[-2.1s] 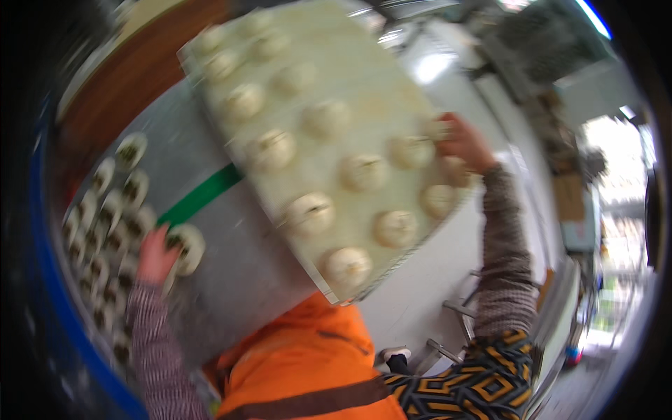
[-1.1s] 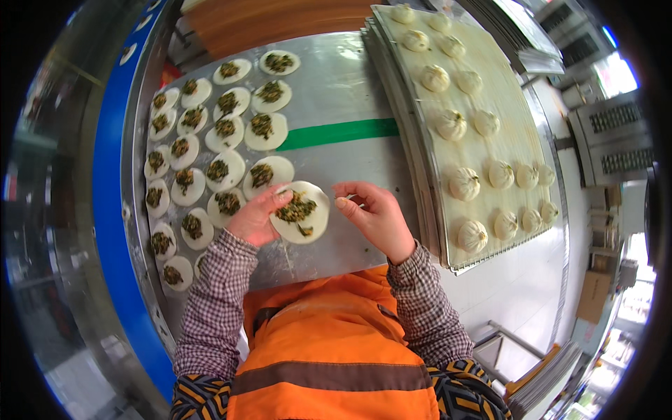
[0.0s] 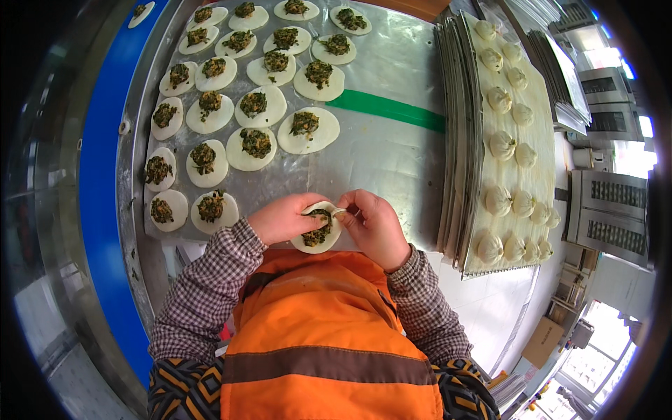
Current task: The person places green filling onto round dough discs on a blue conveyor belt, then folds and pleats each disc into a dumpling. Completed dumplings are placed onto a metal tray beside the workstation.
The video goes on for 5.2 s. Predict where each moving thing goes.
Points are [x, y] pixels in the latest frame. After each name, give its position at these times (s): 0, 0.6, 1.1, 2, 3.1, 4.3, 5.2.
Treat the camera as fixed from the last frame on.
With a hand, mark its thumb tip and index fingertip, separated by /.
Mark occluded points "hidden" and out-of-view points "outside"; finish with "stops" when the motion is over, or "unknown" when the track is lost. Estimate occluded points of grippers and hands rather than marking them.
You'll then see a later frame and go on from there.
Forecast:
dough wrapper with green filling: [317, 227] [316, 223] [322, 210] [322, 213] [320, 214] [305, 213] [303, 212]
left hand: [323, 221]/[331, 207] [323, 219]/[331, 204] [324, 211]/[331, 198] [322, 217]/[333, 199] [321, 203]/[334, 199] [292, 175]/[321, 198] [292, 176]/[318, 190]
right hand: [340, 214]/[340, 203] [340, 213]/[339, 209] [343, 212]/[342, 199] [338, 212]/[338, 205] [334, 214]/[332, 206] [319, 219]/[321, 205] [325, 221]/[324, 207]

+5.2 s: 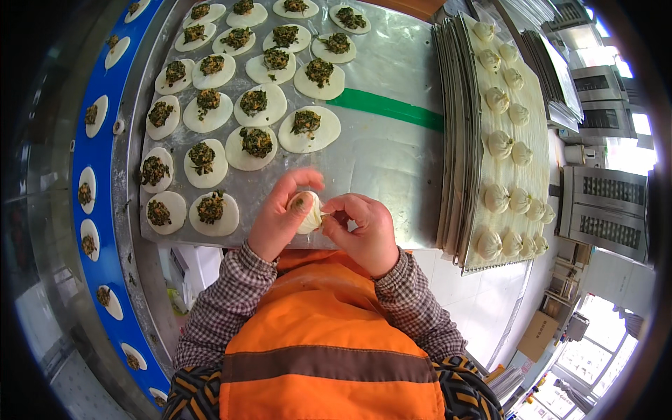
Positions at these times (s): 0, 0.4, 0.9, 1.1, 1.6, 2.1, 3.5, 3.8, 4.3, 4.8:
dough wrapper with green filling: [307, 212] [307, 216] [293, 200] [292, 199] [308, 197] [310, 212] [537, 168] stops
dough wrapper with green filling: [309, 128] [309, 128] [309, 128] [309, 128] [309, 128] [309, 128] [315, 135] [313, 161] [283, 199] [291, 202]
left hand: [297, 176]/[321, 190] [290, 170]/[320, 202] [259, 153]/[297, 172] [249, 146]/[288, 164] [263, 139]/[303, 159] [271, 163]/[322, 186] [311, 145]/[300, 119] [311, 155]/[315, 140] [297, 201]/[303, 175] [302, 203]/[307, 181]
right hand: [329, 221]/[328, 206] [318, 229]/[314, 211] [309, 180]/[310, 164] [317, 130]/[318, 120] [317, 160]/[315, 155] [322, 236]/[328, 213] [534, 222]/[552, 189] [371, 153]/[369, 139] [313, 183]/[314, 174] [320, 188]/[317, 180]

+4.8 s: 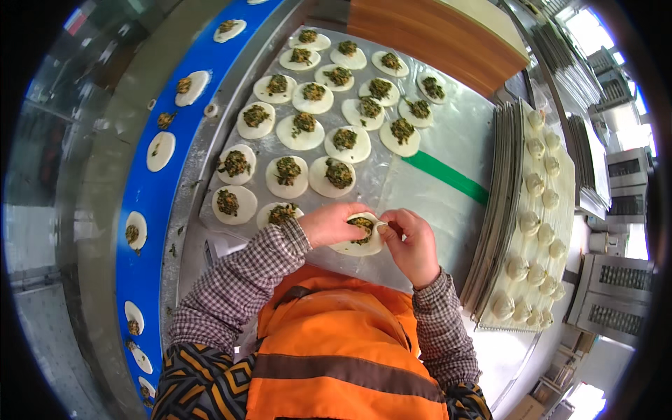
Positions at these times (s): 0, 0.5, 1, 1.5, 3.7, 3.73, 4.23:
dough wrapper with green filling: [358, 232] [368, 234] [367, 234] [363, 241] [346, 229] [346, 230] [341, 235]
left hand: [365, 236]/[372, 219] [369, 233]/[376, 220] [372, 231]/[382, 222] [367, 238]/[375, 229] [341, 202]/[355, 220] stops
right hand: [384, 228]/[383, 220] [382, 234]/[384, 225] [383, 240]/[384, 234] [378, 241]/[379, 235] [360, 237]/[362, 223] [360, 237]/[361, 223] [353, 243]/[358, 233]

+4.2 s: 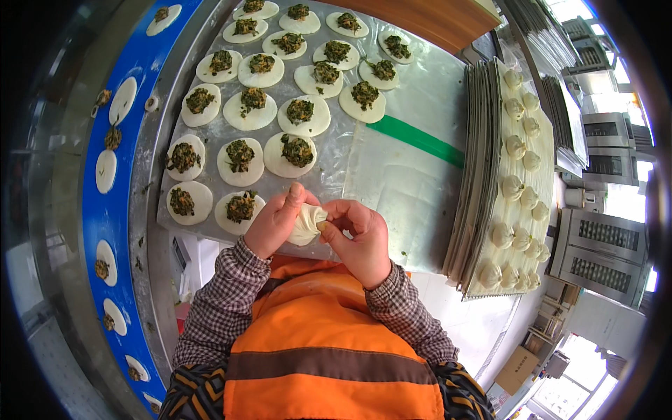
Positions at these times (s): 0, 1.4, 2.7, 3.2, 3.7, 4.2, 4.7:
dough wrapper with green filling: [307, 224] [291, 231] [282, 231] [503, 241] hidden hidden hidden
dough disc with green filling: hidden hidden hidden hidden [106, 91] [106, 91] [72, 219]
dough disc with green filling: hidden hidden hidden hidden [146, 48] [146, 48] [137, 122]
left hand: [301, 188]/[317, 204] [266, 186]/[303, 195] [240, 180]/[288, 200] [505, 194]/[505, 194] [274, 220]/[301, 219] [112, 168]/[93, 164] [112, 212]/[104, 207]
right hand: [321, 228]/[326, 217] [293, 238]/[289, 221] [303, 250]/[302, 239] [504, 270]/[535, 241] [551, 214]/[559, 201] [297, 34]/[288, 15] [125, 129]/[115, 126]

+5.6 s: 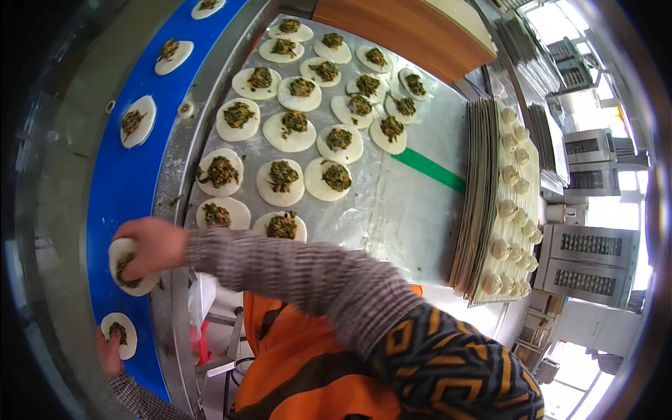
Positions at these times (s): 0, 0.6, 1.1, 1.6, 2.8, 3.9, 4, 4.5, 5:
dough disc with green filling: [119, 335] [368, 237] [350, 232] stops
dough disc with green filling: [131, 265] [384, 177] hidden hidden [384, 179] stops
dough disc with green filling: [173, 56] [173, 56] [173, 56] [113, 261] [363, 267] [383, 254] stops
dough disc with green filling: [208, 6] [208, 6] [208, 6] [127, 168] [428, 221] [403, 225] stops
round dough disc: hidden hidden outside outside outside outside outside outside [127, 296]
round dough disc: hidden hidden outside outside outside outside outside outside [154, 171]
clump of green filling: hidden hidden outside outside outside outside [148, 208] [133, 243] [113, 302]
clump of green filling: hidden hidden outside outside outside outside outside [163, 85] [149, 169]
left hand: [111, 328]/[104, 319] [363, 244]/[359, 234] [118, 202]/[99, 189] [120, 261]/[114, 255] [357, 274]/[357, 252] [126, 207]/[104, 205] [131, 209]/[111, 205] [120, 238]/[111, 233] [124, 306]/[117, 304]
right hand: [130, 280]/[117, 239] [390, 179]/[394, 161] [196, 94]/[180, 79] [133, 166]/[133, 153] [424, 218]/[422, 195] [200, 90]/[192, 78] [185, 74]/[182, 64] [140, 97]/[130, 88] [133, 176]/[126, 154]

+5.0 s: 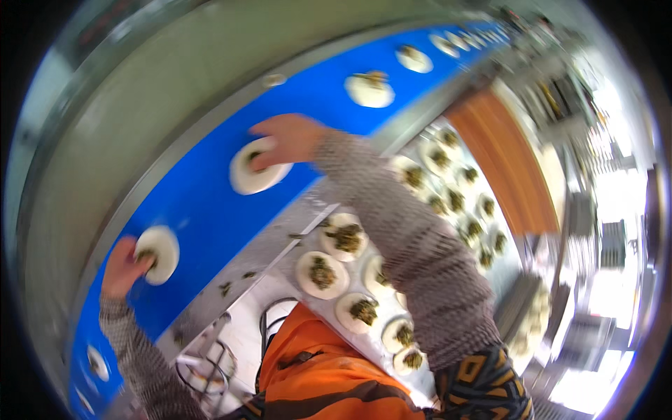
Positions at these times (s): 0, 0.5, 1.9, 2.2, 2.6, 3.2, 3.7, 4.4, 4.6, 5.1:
round dough disc: [156, 254] [167, 309] hidden hidden hidden [458, 329] stops
round dough disc: [259, 166] [248, 218] hidden hidden hidden [479, 301] [479, 301] [479, 301] hidden hidden
clump of green filling: [147, 258] [162, 319] hidden hidden hidden [461, 327] stops
clump of green filling: [256, 161] [226, 204] hidden hidden hidden [483, 300] [483, 300] [483, 300] hidden hidden
dough disc with green filling: [370, 90] [370, 90] [370, 90] [221, 192] [173, 233] [141, 298] [314, 280] [467, 279] hidden hidden
dough disc with green filling: [414, 59] [414, 59] [414, 59] [319, 108] [275, 142] [206, 199] [514, 285] [490, 258] [500, 267] hidden
left hand: [149, 263]/[141, 254] [132, 291]/[129, 275] [237, 165]/[224, 127] [209, 198]/[202, 169] [166, 240]/[148, 213] [129, 286]/[125, 276] [256, 251]/[273, 243] [484, 288]/[483, 274] [492, 296]/[489, 289] [283, 150]/[264, 118]
right hand: [256, 167]/[257, 136] [232, 230]/[242, 195] [419, 143]/[419, 125] [330, 118]/[317, 98] [274, 143]/[280, 115] [195, 213]/[205, 176] [515, 280]/[513, 274] [492, 258]/[493, 250] [508, 262]/[504, 253] [481, 176]/[482, 162]

